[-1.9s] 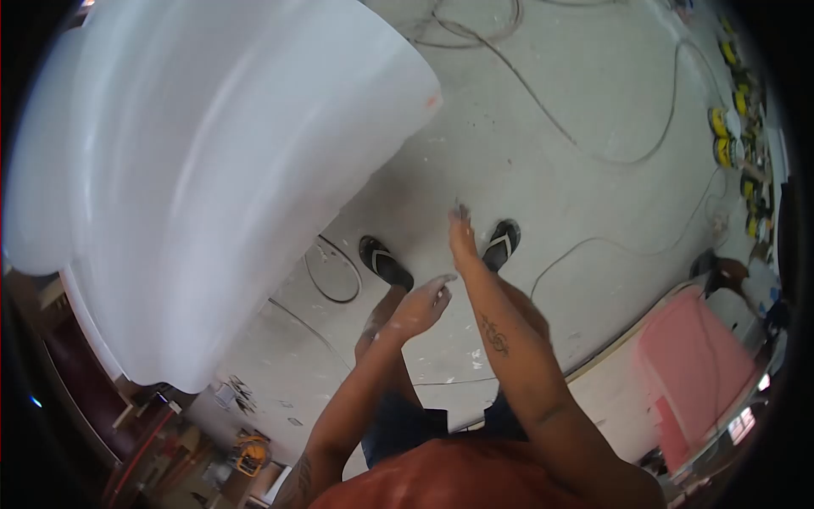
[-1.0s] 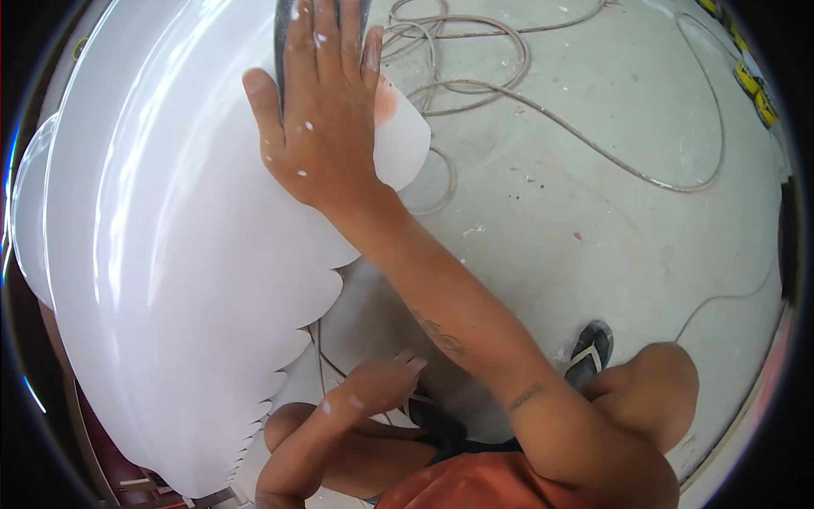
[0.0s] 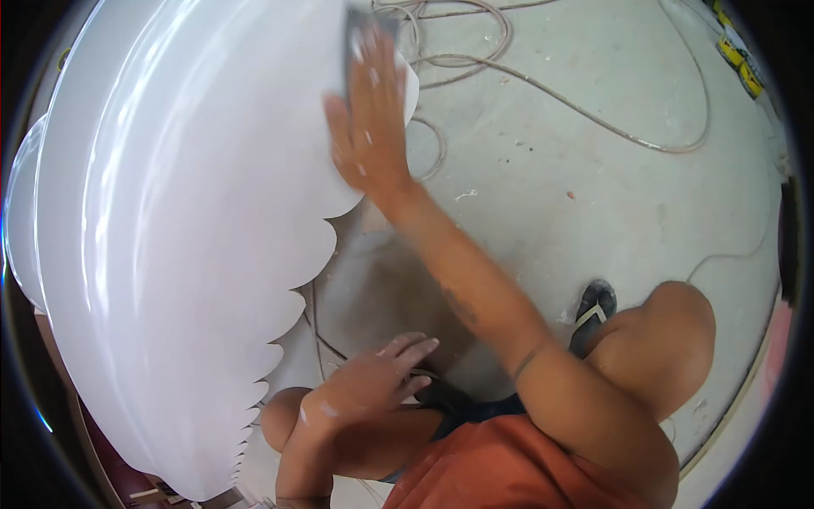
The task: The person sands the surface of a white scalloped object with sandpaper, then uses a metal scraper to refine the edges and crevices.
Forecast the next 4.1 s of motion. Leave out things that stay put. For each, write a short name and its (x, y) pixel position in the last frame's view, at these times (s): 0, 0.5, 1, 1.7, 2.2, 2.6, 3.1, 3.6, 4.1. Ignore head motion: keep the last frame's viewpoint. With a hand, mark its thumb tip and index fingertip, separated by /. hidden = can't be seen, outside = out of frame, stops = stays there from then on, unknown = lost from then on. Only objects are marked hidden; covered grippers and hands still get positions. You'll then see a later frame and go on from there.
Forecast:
dark gray sandpaper pad: (371, 61) (363, 112) (348, 60) (372, 100) (366, 55) (376, 77) (363, 38) (361, 36) (398, 61)
left hand: (425, 378)/(425, 339) (403, 365)/(398, 327) (402, 353)/(392, 315) (417, 347)/(413, 314) (411, 343)/(404, 310) (416, 344)/(411, 313) (427, 343)/(421, 311) stops
right hand: (314, 98)/(345, 39) (309, 137)/(347, 81) (307, 113)/(343, 61) (337, 127)/(359, 77) (329, 106)/(352, 59) (339, 116)/(364, 72) (337, 82)/(356, 37) (345, 67)/(352, 30) (373, 91)/(377, 58)

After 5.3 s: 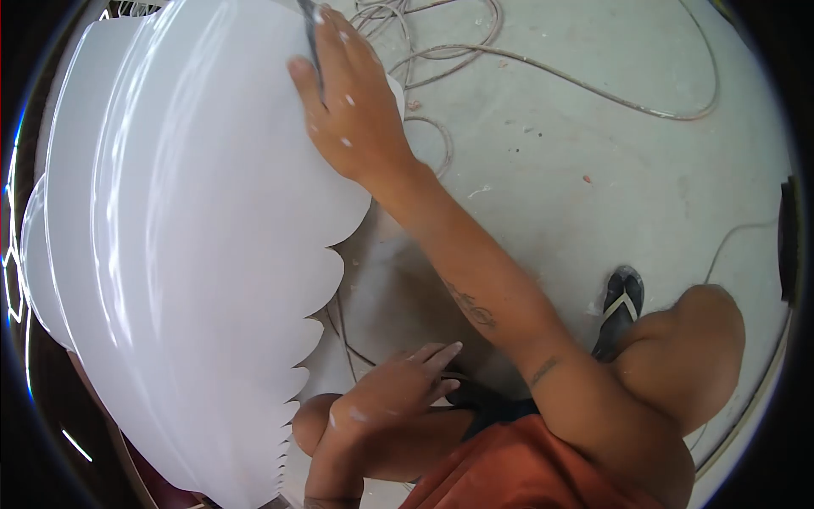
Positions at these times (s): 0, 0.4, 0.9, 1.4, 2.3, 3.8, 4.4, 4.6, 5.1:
dark gray sandpaper pad: (318, 41) (293, 44) (312, 71) (333, 125) (319, 96) (307, 55) (301, 110) (316, 97) (324, 73)
left hand: (453, 380)/(449, 339) (442, 368)/(435, 329) (445, 372)/(441, 334) (444, 367)/(435, 332) (437, 370)/(430, 332) (447, 386)/(443, 343) (443, 375)/(436, 339) (436, 369)/(428, 336) (435, 355)/(427, 324)
right hand: (303, 72)/(328, 23) (251, 93)/(289, 27) (267, 126)/(287, 58) (297, 165)/(310, 109) (303, 148)/(306, 80) (251, 104)/(292, 35) (252, 174)/(287, 98) (267, 163)/(300, 91) (273, 128)/(320, 59)

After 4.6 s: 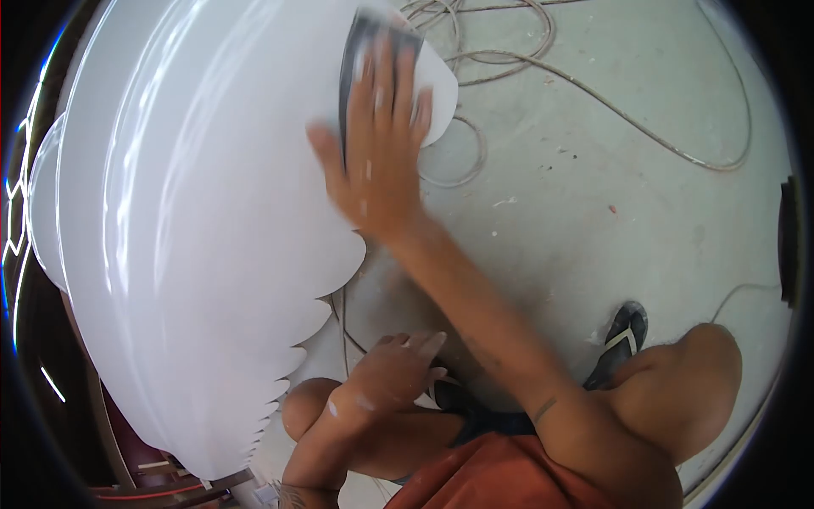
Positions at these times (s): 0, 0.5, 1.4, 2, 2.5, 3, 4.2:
dark gray sandpaper pad: (376, 74) (389, 51) (402, 67) (423, 97) (429, 110) (427, 110) (311, 22)
left hand: (439, 372)/(437, 338) (440, 358)/(437, 325) (450, 365)/(450, 330) (448, 368)/(448, 332) (440, 361)/(438, 328) (445, 358)/(443, 326) (459, 373)/(458, 336)
right hand: (312, 131)/(360, 64) (326, 96)/(387, 36) (355, 114)/(390, 59) (376, 133)/(405, 83) (371, 135)/(405, 88) (365, 129)/(408, 78) (292, 21)/outside

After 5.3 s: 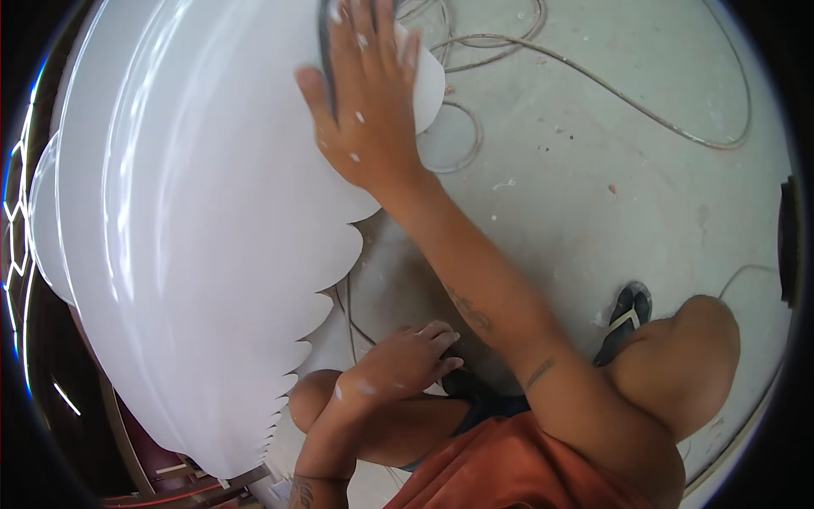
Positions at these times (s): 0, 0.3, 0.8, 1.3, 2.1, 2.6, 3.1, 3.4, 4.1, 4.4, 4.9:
dark gray sandpaper pad: (354, 38) (372, 57) (357, 35) (351, 29) (395, 81) (316, 69) (367, 147) (386, 178) (372, 132) (376, 176) (375, 163)
left hand: (455, 359)/(450, 334) (449, 354)/(441, 332) (455, 362)/(449, 334) (445, 350)/(442, 325) (451, 346)/(450, 321) (451, 353)/(447, 325) (456, 367)/(453, 336) (443, 362)/(436, 341) (455, 358)/(441, 347) stops
right hand: (305, 91)/(345, 23) (323, 94)/(358, 33) (308, 54)/outside (295, 62)/outside (329, 123)/(376, 60) (258, 137)/(292, 47) (302, 45)/outside (344, 218)/(375, 163) (338, 151)/(366, 90) (347, 205)/(375, 154) (359, 215)/(394, 153)

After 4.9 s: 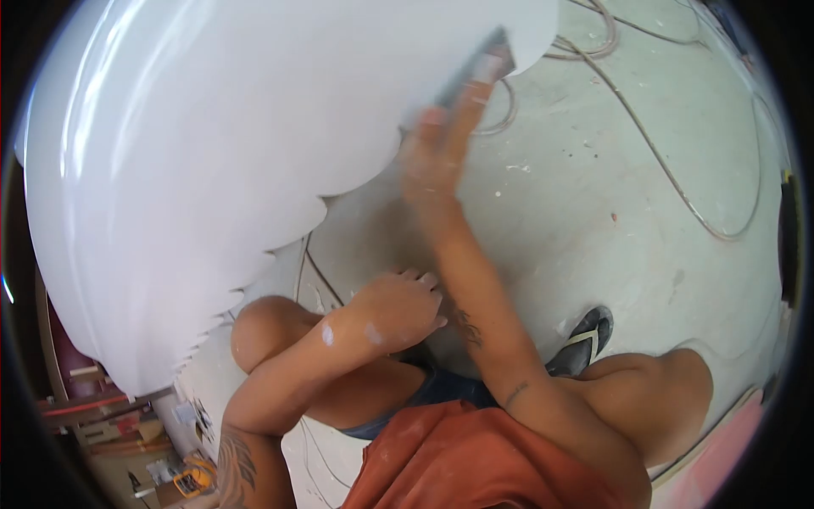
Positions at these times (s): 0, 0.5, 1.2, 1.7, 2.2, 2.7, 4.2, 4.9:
dark gray sandpaper pad: (471, 79) (483, 61) (503, 34) (525, 37) (530, 43) (541, 45) (564, 17) (550, 51)
left hand: (441, 325)/(423, 307) (430, 330)/(418, 311) (435, 314)/(417, 303) (439, 325)/(420, 310) (439, 323)/(422, 301) (441, 321)/(439, 287) (449, 321)/(448, 285) (446, 314)/(446, 281)
right hand: (427, 124)/(490, 80) outside (418, 30)/outside (451, 32)/(515, 4) (462, 34)/(509, 6) (481, 36)/(524, 13) outside (540, 26)/(546, 29)

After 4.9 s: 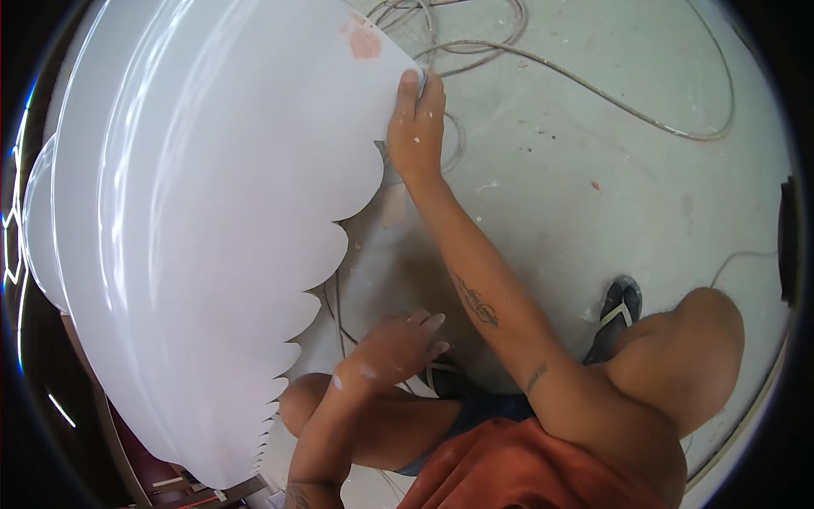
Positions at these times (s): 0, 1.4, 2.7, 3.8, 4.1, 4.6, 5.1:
dark gray sandpaper pad: (424, 87) (436, 143) (359, 91) (367, 118) (312, 69) (339, 39) (430, 171)
left hand: (441, 347)/(437, 319) (418, 376)/(413, 339) (410, 386)/(404, 346) (405, 381)/(398, 339) (414, 399)/(413, 357) (414, 400)/(412, 353) (341, 188)/(331, 114)
right hand: (397, 75)/(414, 67) (435, 141)/(463, 116) (348, 138)/(370, 86) (352, 157)/(370, 110) (300, 103)/(308, 43) (313, 81)/(350, 26) (428, 168)/(426, 169)

